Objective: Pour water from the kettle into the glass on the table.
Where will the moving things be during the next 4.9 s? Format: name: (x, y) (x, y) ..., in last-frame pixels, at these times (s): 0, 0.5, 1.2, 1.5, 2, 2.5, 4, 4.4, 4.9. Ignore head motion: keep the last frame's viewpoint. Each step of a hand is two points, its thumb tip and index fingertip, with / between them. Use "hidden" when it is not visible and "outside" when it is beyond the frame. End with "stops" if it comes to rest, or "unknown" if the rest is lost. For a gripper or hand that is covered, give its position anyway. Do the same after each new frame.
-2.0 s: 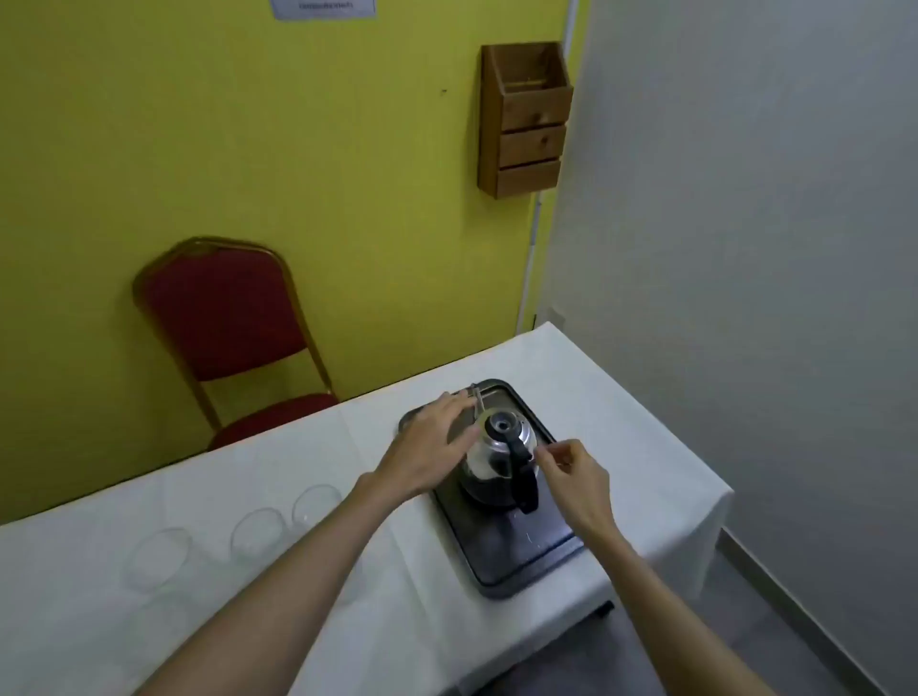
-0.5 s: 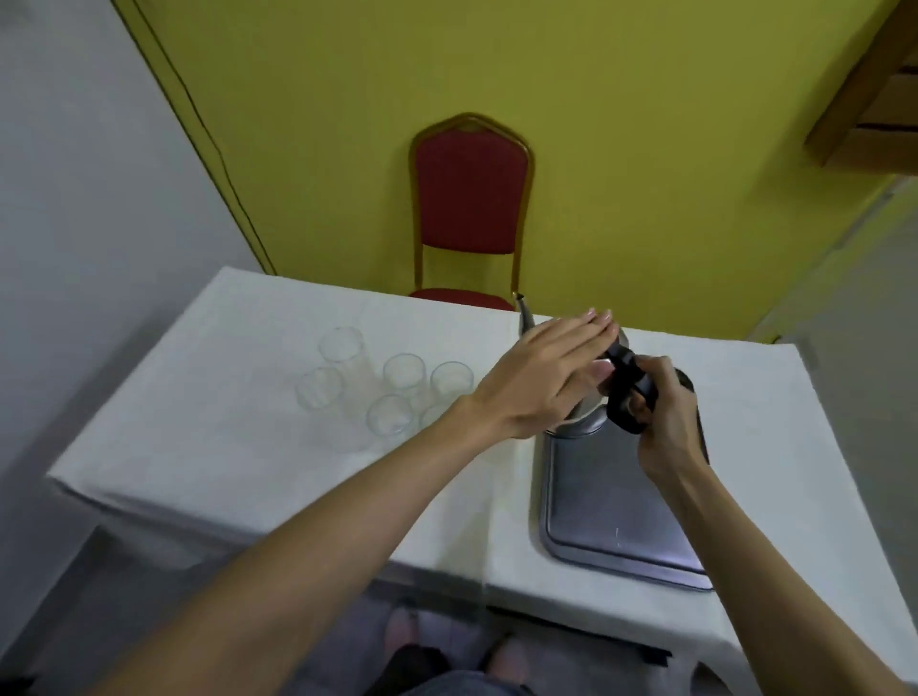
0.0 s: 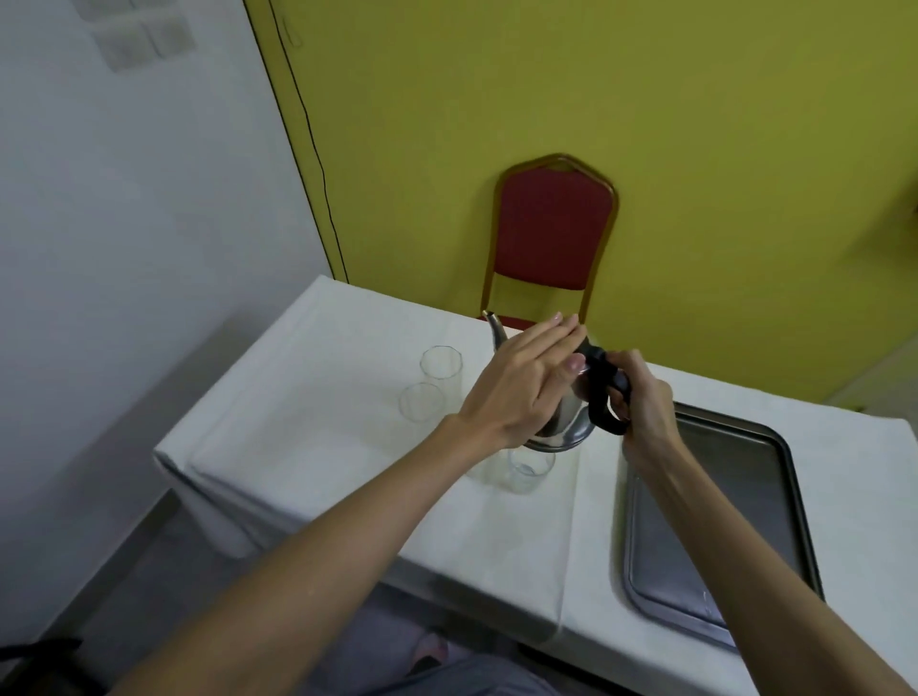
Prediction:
steel kettle with black handle: (556, 397) (537, 398) (540, 408) (543, 409) (547, 408) stops
left hand: (575, 355)/(578, 325) (525, 359)/(529, 327) (519, 367)/(523, 332) (520, 367)/(522, 331) (524, 365)/(523, 329) (525, 366)/(523, 329) (522, 367)/(517, 329) stops
right hand: (609, 356)/(609, 374) (558, 343)/(561, 371) (554, 345)/(560, 376) (554, 341)/(567, 378) (555, 337)/(567, 372) (555, 334)/(570, 372) (546, 331)/(569, 371) (543, 327)/(566, 369) (544, 321)/(564, 370)

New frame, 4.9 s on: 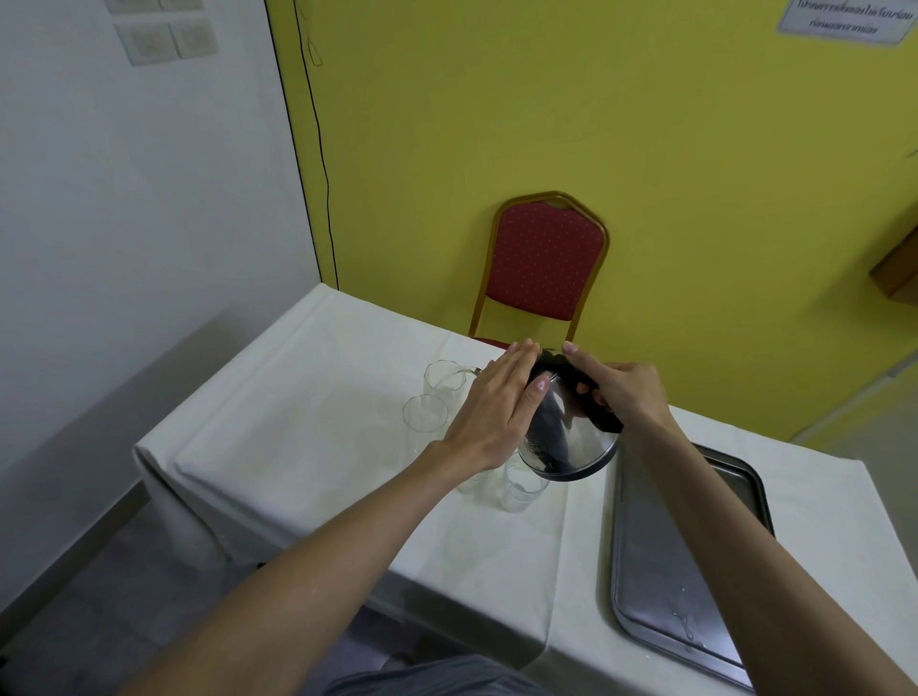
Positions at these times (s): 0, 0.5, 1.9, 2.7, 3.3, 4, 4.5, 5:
steel kettle with black handle: (561, 420) (562, 419) (553, 440) (544, 440) (546, 434) stops
left hand: (540, 377)/(532, 342) (542, 376)/(533, 340) (521, 411)/(502, 369) (505, 413)/(485, 373) (506, 406)/(484, 367) stops
right hand: (560, 342)/(574, 390) (560, 341)/(576, 389) (530, 365)/(553, 410) (512, 363)/(540, 406) (512, 356)/(538, 401) (511, 352)/(539, 396) stops

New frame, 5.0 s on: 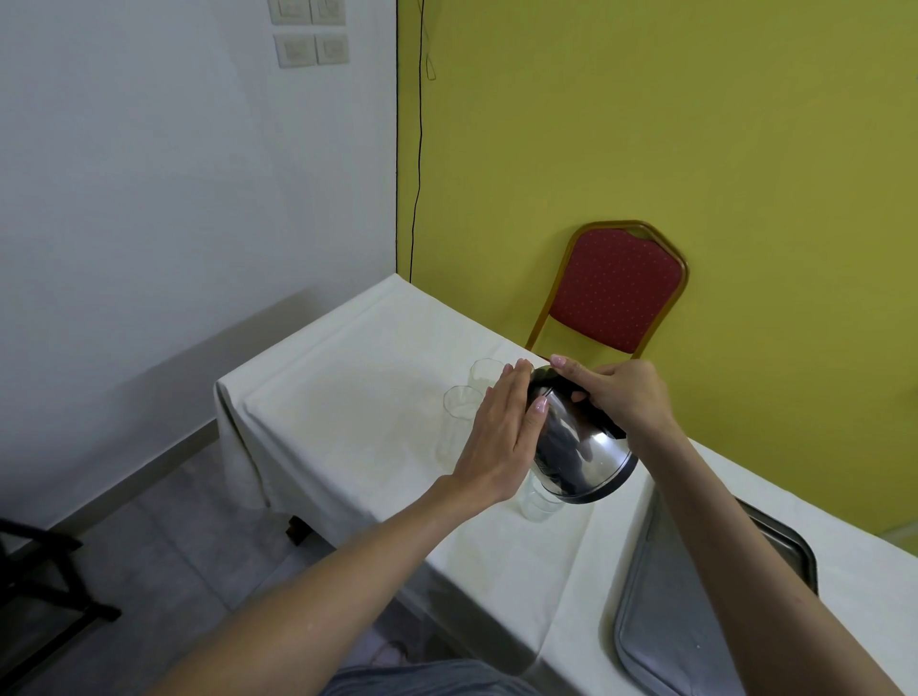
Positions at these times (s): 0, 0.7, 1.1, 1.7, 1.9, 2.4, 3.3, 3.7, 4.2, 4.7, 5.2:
steel kettle with black handle: (575, 439) (575, 438) (572, 443) (567, 441) (584, 432) (646, 461) (635, 468) (630, 467) (629, 463) (630, 471) (651, 480)
left hand: (540, 398)/(525, 363) (540, 396)/(528, 362) (544, 397)/(535, 362) (578, 392)/(577, 355) (606, 389)/(607, 351) (639, 419)/(636, 380) (613, 427)/(605, 392) (606, 423)/(599, 391) (606, 419)/(600, 389) (627, 423)/(624, 391) (655, 437)/(652, 399)
right hand: (549, 350)/(570, 397) (553, 349)/(573, 399) (563, 360)/(580, 412) (609, 380)/(613, 413) (639, 382)/(633, 411) (668, 390)/(669, 434) (633, 384)/(649, 443) (626, 382)/(641, 438) (626, 379)/(641, 437) (654, 401)/(659, 459) (684, 415)/(690, 471)

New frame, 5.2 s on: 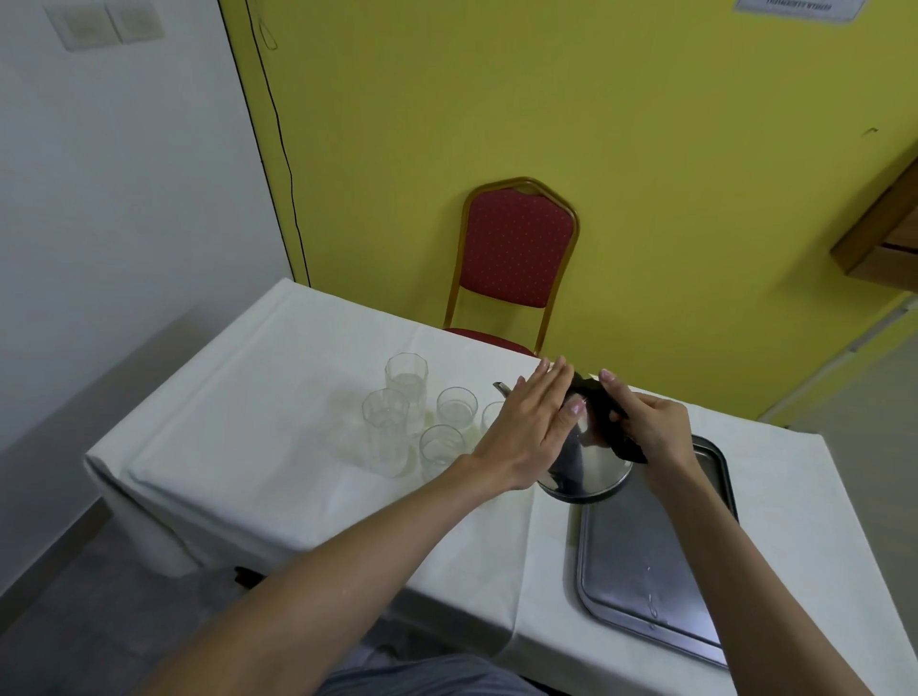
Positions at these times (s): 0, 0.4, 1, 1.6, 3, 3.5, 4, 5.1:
steel kettle with black handle: (581, 442) (606, 456) (615, 449) (621, 450) (606, 465) (551, 471) (534, 473) (536, 487)
left hand: (576, 401)/(567, 362) (578, 420)/(562, 383) (581, 421)/(564, 383) (586, 418)/(570, 380) (594, 432)/(573, 387) (512, 443)/(494, 403) (499, 450)/(478, 408) (501, 455)/(486, 411)
right hand: (598, 373)/(613, 424) (593, 374)/(613, 429) (589, 373)/(619, 420) (596, 371)/(623, 420) (607, 395)/(625, 442) (521, 392)/(556, 443) (497, 395)/(535, 442) (513, 403)/(541, 455)

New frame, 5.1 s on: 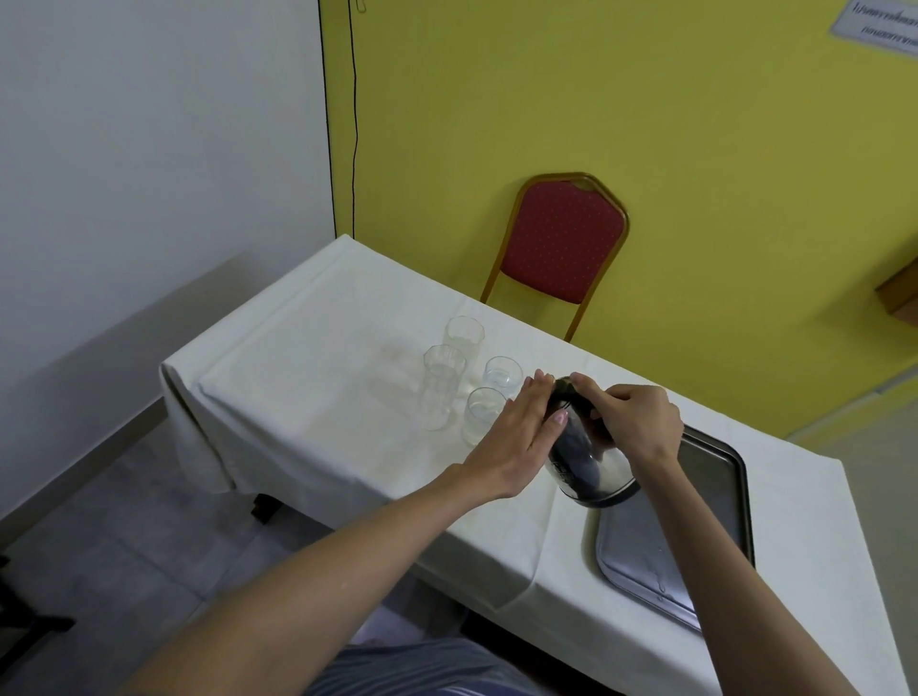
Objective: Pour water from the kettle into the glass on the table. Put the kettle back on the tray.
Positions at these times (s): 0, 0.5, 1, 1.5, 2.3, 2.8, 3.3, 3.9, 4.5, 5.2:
steel kettle with black handle: (587, 445) (604, 453) (642, 474) (638, 469) (649, 451) (653, 447) (653, 447) (649, 492) (750, 476) (745, 479)
left hand: (560, 411)/(546, 373) (621, 417)/(618, 373) (623, 449)/(609, 399) (609, 453)/(592, 401) (618, 428)/(594, 379) (623, 423)/(596, 380) (620, 422)/(595, 381) (685, 473)/(681, 430) (774, 492)/(781, 457) (754, 489)/(759, 453)
right hand: (577, 367)/(593, 419) (648, 402)/(652, 442) (646, 397)/(644, 440) (619, 399)/(642, 445) (625, 373)/(655, 420) (621, 365)/(656, 412) (619, 367)/(653, 411) (725, 464)/(710, 491) (752, 516)/(756, 514) (771, 520)/(760, 517)

